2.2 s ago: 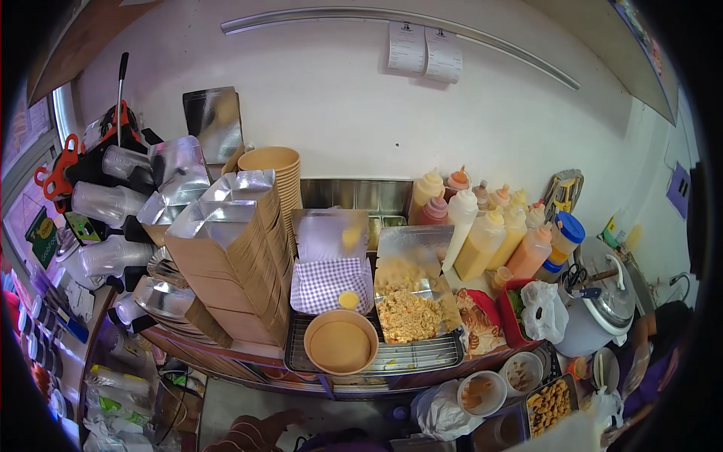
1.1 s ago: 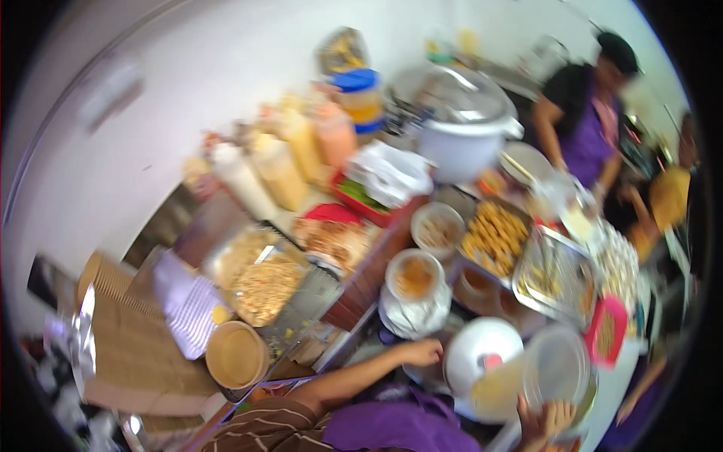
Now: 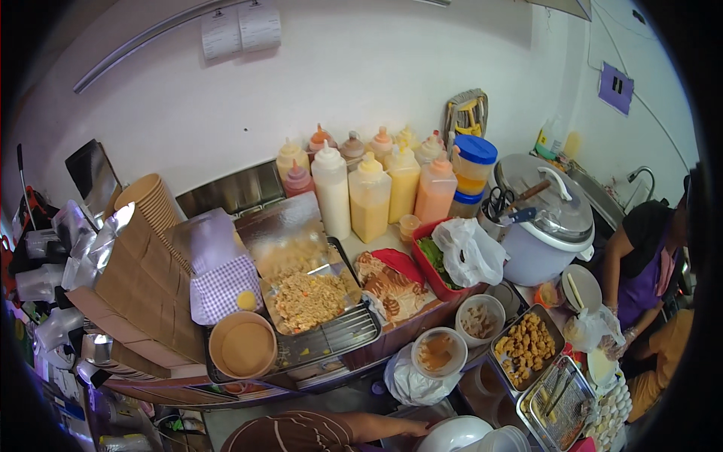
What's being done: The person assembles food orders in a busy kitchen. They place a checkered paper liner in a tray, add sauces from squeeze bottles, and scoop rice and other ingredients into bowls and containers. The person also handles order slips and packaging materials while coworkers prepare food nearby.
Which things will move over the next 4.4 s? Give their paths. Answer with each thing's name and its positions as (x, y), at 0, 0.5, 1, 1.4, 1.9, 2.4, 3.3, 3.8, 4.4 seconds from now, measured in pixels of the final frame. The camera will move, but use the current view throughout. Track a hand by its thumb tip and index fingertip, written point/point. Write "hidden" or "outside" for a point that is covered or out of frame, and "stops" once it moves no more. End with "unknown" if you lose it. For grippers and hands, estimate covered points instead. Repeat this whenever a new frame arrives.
large clear plastic container: (499, 443) outside outside outside outside outside outside (624, 417) (607, 396)
plastic tub with orange seasoning: (483, 390) (483, 390) (481, 389) (457, 428) (414, 438) (419, 444) outside (451, 447) (358, 419)
portion of french fries: hidden outside outside outside outside outside (444, 442) (424, 430) (338, 416)
left hand: (438, 428)/(436, 425) (410, 451)/outside (457, 393)/(455, 387) (418, 424)/(420, 415) outside/(386, 440) outside/(393, 442) outside/(417, 440) (394, 436)/(397, 425) (316, 414)/(309, 409)

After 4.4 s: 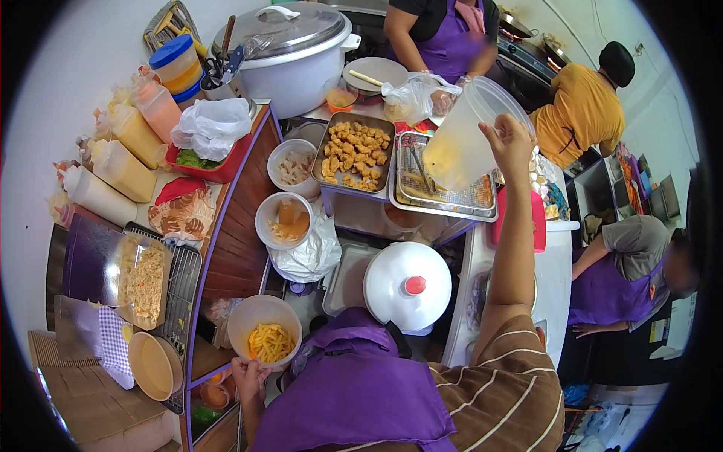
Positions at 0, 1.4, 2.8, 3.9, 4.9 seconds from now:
large clear plastic container: (474, 136) (437, 259) (366, 253) (493, 160) (448, 258)
plastic tub with orange seasoning: (265, 333) (290, 328) (292, 325) (277, 328) outside
portion of french fries: (270, 342) (280, 331) (277, 331) (277, 337) (274, 391)
left hand: (255, 358)/(248, 360) (258, 347)/(252, 349) (256, 349)/(250, 351) (261, 355)/(258, 356) (282, 398)/(277, 402)
right hand: (481, 127)/(497, 131) (411, 270)/(426, 272) (347, 275)/(350, 270) (500, 170)/(505, 163) (257, 366)/(249, 363)

